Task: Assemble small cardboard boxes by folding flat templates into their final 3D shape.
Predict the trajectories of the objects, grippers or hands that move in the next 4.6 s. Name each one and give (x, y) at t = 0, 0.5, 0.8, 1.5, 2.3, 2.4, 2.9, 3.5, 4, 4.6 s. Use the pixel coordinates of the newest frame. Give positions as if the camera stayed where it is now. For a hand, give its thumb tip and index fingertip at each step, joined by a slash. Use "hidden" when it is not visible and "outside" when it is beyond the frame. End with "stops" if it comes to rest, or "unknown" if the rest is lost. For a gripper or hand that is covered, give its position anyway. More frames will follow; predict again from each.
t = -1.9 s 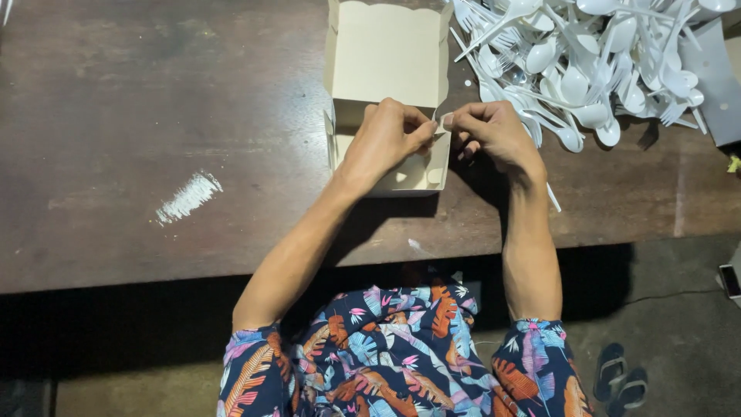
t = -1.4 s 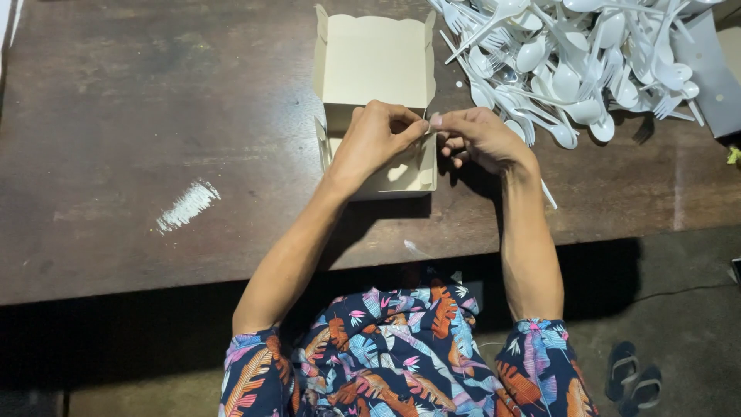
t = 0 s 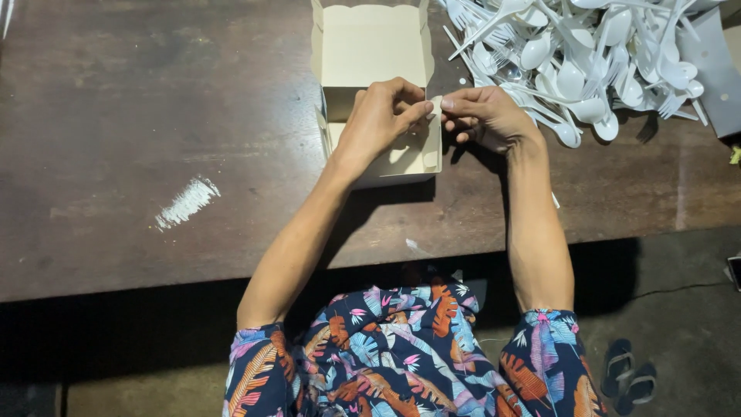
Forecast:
left hand: (430, 109)/(427, 98) (426, 118)/(430, 100) (412, 96)/(413, 91) (324, 114)/(318, 122) (322, 105)/(322, 115) (322, 107)/(322, 118) (335, 110)/(334, 123) (344, 105)/(316, 97) (330, 103)/(327, 92) (329, 110)/(330, 92)
right hand: (445, 105)/(440, 105) (427, 99)/(427, 101) (421, 96)/(431, 100) (383, 92)/(395, 95) (321, 109)/(326, 100) (321, 110)/(328, 101) (328, 114)/(336, 106) (335, 106)/(336, 114) (338, 111)/(339, 119) (343, 111)/(342, 105)

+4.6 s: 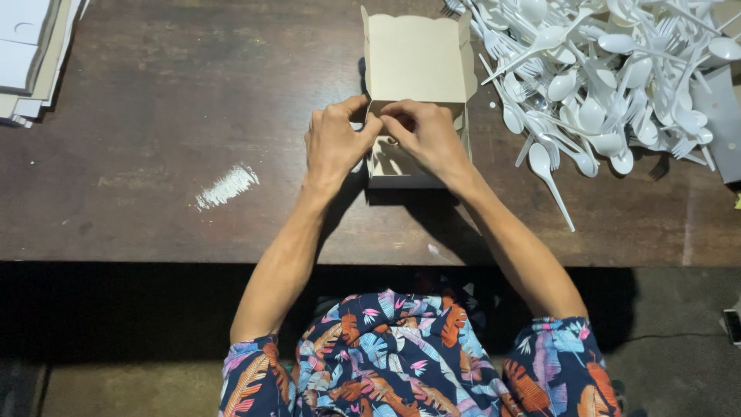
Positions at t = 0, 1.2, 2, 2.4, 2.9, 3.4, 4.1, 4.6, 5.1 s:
white cardboard box with scalloped lid: (417, 104) (421, 101) (420, 105) (426, 112) (427, 120) (422, 124) (418, 138) stops
left hand: (371, 118)/(372, 102) (387, 48)/(376, 2) (534, 8)/outside (487, 30)/(476, 42) (500, 60)/(491, 56) (481, 73)/(487, 55) (475, 82)/(475, 76) stops
right hand: (384, 121)/(382, 115) (498, 55)/(495, 52) (502, 61)/(498, 58) (501, 58)/(499, 57) (505, 50)/(500, 59) (497, 55)/(487, 62) (481, 67)/(483, 74) (480, 68)/(471, 74) (487, 66)/(480, 78)

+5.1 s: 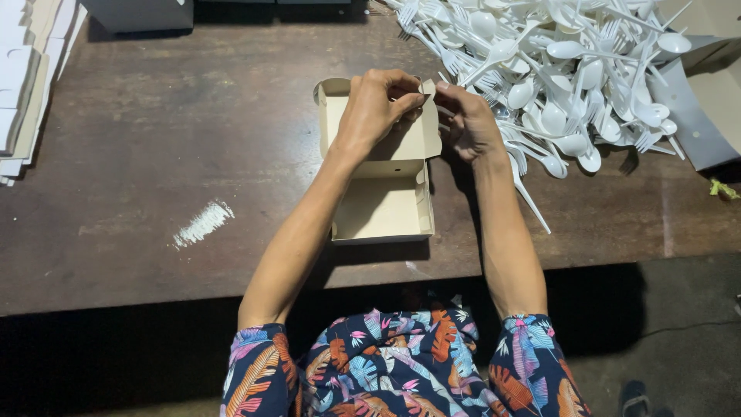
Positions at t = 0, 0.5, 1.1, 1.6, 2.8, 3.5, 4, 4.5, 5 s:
left hand: (423, 97)/(422, 92) (425, 99)/(423, 84) (393, 72)/(393, 68) (329, 90)/(319, 100) (324, 96)/(330, 102) (331, 97)/(338, 99) (330, 90)/(338, 105) (331, 92)/(338, 106) (324, 89)/(332, 104)
right hand: (437, 84)/(434, 95) (430, 90)/(431, 92) (424, 91)/(429, 91) (399, 82)/(401, 58) (345, 74)/(337, 75) (340, 98)/(346, 88) (345, 89)/(345, 88) (340, 100)/(344, 90) (342, 97)/(352, 90)

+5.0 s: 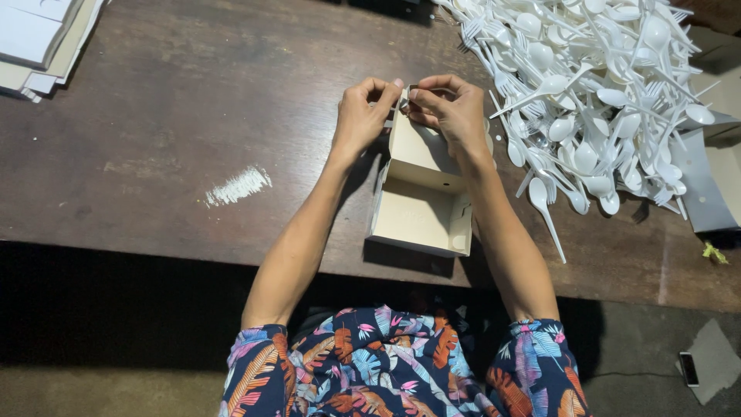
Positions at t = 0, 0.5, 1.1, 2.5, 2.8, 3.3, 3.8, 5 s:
white cardboard box with scalloped lid: (426, 169) (431, 171) (436, 171) (445, 167) (450, 158) (459, 164) (443, 188) (447, 112)
left hand: (399, 82)/(398, 98) (403, 87)/(399, 102) (414, 96)/(403, 101) (415, 90)/(411, 89) (419, 75)/(419, 72) (417, 123)/(444, 92) (382, 202)/(415, 184) (395, 135)/(402, 72)
right hand: (410, 93)/(420, 88) (411, 96)/(416, 88) (411, 99)/(417, 90) (510, 109)/(506, 83) (514, 105)/(523, 72) (528, 162)/(539, 118) (474, 246)/(475, 202) (485, 139)/(504, 91)

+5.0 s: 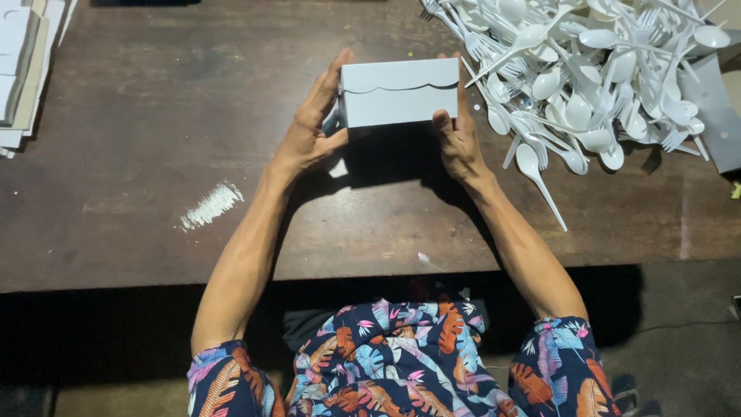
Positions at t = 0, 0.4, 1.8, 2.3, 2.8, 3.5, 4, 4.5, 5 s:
white cardboard box with scalloped lid: (401, 93) (406, 93) (391, 123) (393, 121) (372, 102) (184, 20) outside outside outside
left hand: (354, 125)/(341, 59) (364, 132)/(352, 71) (326, 83)/(356, 84) (331, 85)/(343, 88) (285, 70)/(304, 73) (142, 37)/(143, 63) outside outside outside
right hand: (443, 115)/(460, 57) (475, 103)/(464, 64) (462, 135)/(451, 72) (455, 88)/(428, 74) (418, 93)/(417, 77) (230, 37)/outside outside outside outside

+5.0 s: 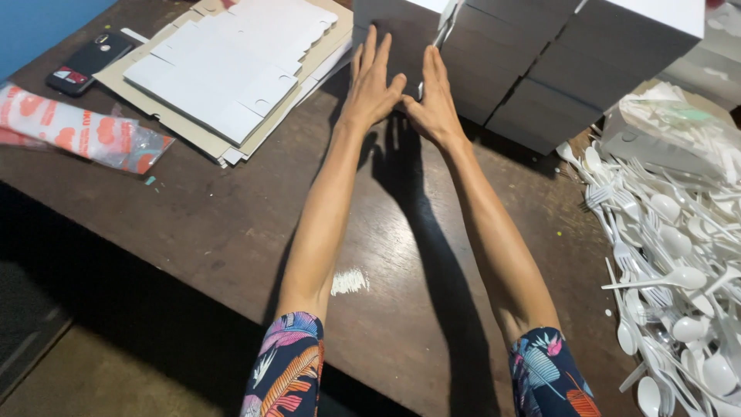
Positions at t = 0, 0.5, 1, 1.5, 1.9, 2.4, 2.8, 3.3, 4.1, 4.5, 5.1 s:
flat white cardboard box templates: (229, 67) (229, 67) (185, 101) (197, 99) (177, 93) (162, 73) (189, 78) (220, 74) (223, 52) (214, 64) (222, 42)
left hand: (398, 77)/(387, 35) (253, 138)/(232, 113) (238, 144)/(211, 129) (236, 131)/(211, 130) (218, 103)/(204, 109) (206, 84)/(194, 84) (236, 121)/(228, 116) (238, 146)/(221, 128) (249, 87)/(233, 64) (232, 97)/(214, 74) (228, 86)/(195, 73)
right hand: (400, 91)/(429, 44) (327, 123)/(322, 118) (273, 118)/(267, 111) (272, 122)/(271, 109) (270, 118)/(267, 109) (269, 97)/(261, 103) (256, 86)/(257, 110) (253, 107)/(259, 99) (267, 100)/(273, 94) (267, 94)/(272, 110) (272, 71)/(276, 76)

